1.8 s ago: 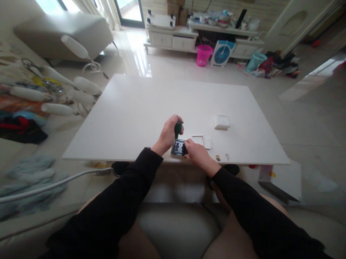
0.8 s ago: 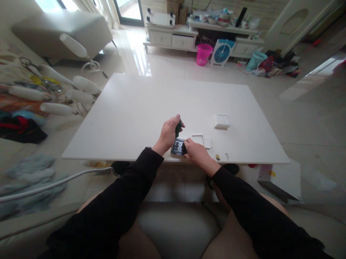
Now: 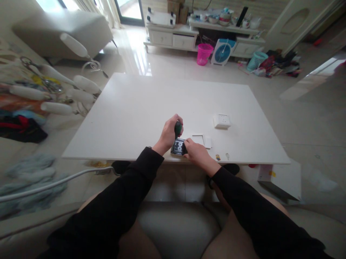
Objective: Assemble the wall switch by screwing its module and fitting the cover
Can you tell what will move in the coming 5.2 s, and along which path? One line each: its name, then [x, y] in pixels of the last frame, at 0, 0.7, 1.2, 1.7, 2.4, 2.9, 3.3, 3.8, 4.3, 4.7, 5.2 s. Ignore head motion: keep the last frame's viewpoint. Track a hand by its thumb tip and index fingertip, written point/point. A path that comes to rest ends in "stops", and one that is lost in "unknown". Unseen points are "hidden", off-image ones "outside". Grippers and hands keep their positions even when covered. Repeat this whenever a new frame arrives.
green-handled screwdriver: [178, 129] [178, 129] [179, 126] [179, 131] [177, 129] [179, 126] [179, 130] [167, 120] [167, 129] [167, 137] [164, 135]
left hand: [177, 112]/[182, 125] [180, 114]/[182, 124] [180, 111]/[182, 123] [186, 118]/[182, 128] [178, 113]/[180, 125] [179, 110]/[181, 125] [182, 113]/[182, 129] [171, 117]/[166, 109] [168, 130]/[174, 130] [163, 139]/[171, 141] [159, 149]/[165, 151]
right hand: [185, 155]/[185, 147] [185, 155]/[185, 146] [185, 155]/[185, 147] [185, 155]/[184, 145] [184, 155]/[183, 145] [184, 155]/[183, 146] [184, 155]/[181, 144] [184, 155]/[182, 143] [187, 153]/[186, 141] [192, 155]/[193, 139] [208, 148]/[205, 140]

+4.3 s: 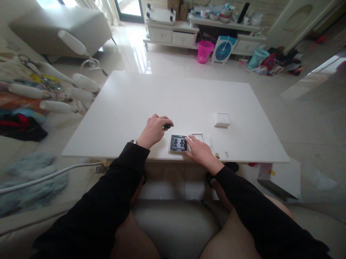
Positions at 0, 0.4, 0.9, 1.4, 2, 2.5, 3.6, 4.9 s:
green-handled screwdriver: [166, 127] [167, 136] [164, 133] [160, 134] stops
white switch rocker: [208, 144] [206, 142] [203, 141] [201, 139] [183, 145] stops
left hand: [167, 128]/[173, 128] [162, 138]/[171, 139] [158, 148]/[164, 149] [165, 153]/[170, 138] [173, 153]/[175, 141] stops
right hand: [187, 151]/[186, 139] [191, 153]/[192, 137] [207, 147]/[204, 139] [203, 143]/[199, 134] [185, 150]/[180, 141] stops

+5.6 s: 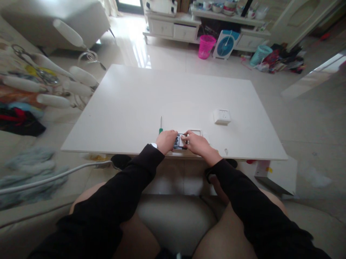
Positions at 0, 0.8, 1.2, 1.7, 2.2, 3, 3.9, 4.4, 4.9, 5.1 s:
white square cover frame: [195, 134] [195, 134] [195, 134] [195, 134] [195, 134] [195, 134] [195, 134] [195, 134] [195, 134] [206, 139]
white switch rocker: hidden hidden hidden [203, 138] [183, 141] stops
left hand: [172, 150]/[175, 139] [173, 150]/[176, 139] [171, 149]/[176, 139] [170, 149]/[173, 139] [177, 151]/[179, 138] [177, 151]/[179, 139] [177, 151]/[179, 139] [177, 151]/[180, 138] [176, 150]/[181, 134] [178, 146]/[183, 134]
right hand: [184, 146]/[182, 140] [183, 146]/[182, 138] [204, 139]/[198, 134] [205, 142]/[204, 136] [184, 148]/[180, 137] [182, 148]/[181, 136] [181, 148]/[182, 137] [182, 148]/[182, 139] [196, 142]/[196, 127] [196, 145]/[197, 131]

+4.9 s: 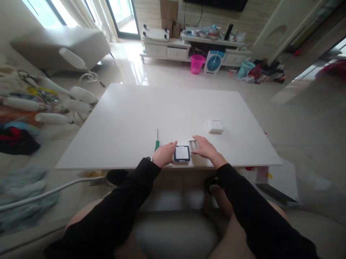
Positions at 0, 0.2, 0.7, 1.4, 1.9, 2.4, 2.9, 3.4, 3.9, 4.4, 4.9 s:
white square cover frame: [194, 145] [198, 149] [204, 163] outside [204, 181] [192, 140] [183, 151] [182, 154] stops
left hand: [173, 162]/[177, 145] [174, 158]/[179, 145] [188, 191]/[190, 181] [193, 174]/[190, 171] [190, 152]/[186, 155] [179, 141]/[180, 138] [178, 153]/[183, 140] [175, 162]/[180, 149] [173, 163]/[178, 150] [175, 165]/[178, 150] [177, 166]/[177, 151]
right hand: [192, 152]/[192, 138] [192, 155]/[193, 141] [194, 153]/[203, 145] [188, 179]/[184, 159] [185, 155]/[190, 137] [187, 145]/[192, 127] [188, 159]/[181, 144] [188, 161]/[180, 146] [186, 162]/[181, 147] [185, 163]/[181, 148] [184, 166]/[182, 149]

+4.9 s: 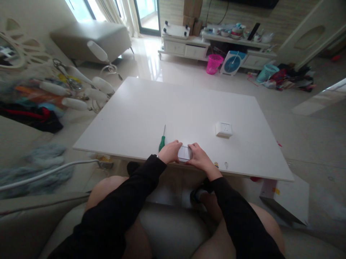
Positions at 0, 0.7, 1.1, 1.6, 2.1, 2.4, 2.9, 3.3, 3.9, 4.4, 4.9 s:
wall switch module in white box: [184, 154] [184, 154] [185, 153] [185, 152] [192, 143] [192, 141] [192, 142] [193, 139] [223, 140] [223, 140] [225, 145]
white square cover frame: [184, 153] [184, 153] [184, 152] [185, 151] [196, 142] [197, 141] [197, 141] [198, 139] [226, 138] [225, 137] [228, 143]
white switch rocker: [187, 153] [187, 153] [187, 152] [187, 151] [198, 142] hidden hidden hidden hidden hidden [230, 142]
white switch rocker: [182, 153] [182, 153] [182, 152] [182, 151] [194, 141] hidden hidden hidden hidden hidden [224, 141]
left hand: [178, 163]/[181, 149] [180, 163]/[181, 149] [180, 163]/[181, 150] [182, 161]/[178, 152] [191, 146]/[190, 139] [194, 151]/[192, 131] [195, 157]/[195, 132] [196, 153]/[194, 129] [190, 149]/[194, 134] [192, 152]/[197, 138] [174, 183]/[179, 174]
right hand: [185, 164]/[186, 148] [186, 164]/[184, 145] [185, 163]/[184, 148] [188, 158]/[191, 149] [192, 142]/[199, 136] [191, 144]/[200, 134] [190, 149]/[201, 131] [188, 147]/[202, 130] [218, 137]/[236, 137] [216, 137]/[233, 135] [224, 162]/[222, 149]

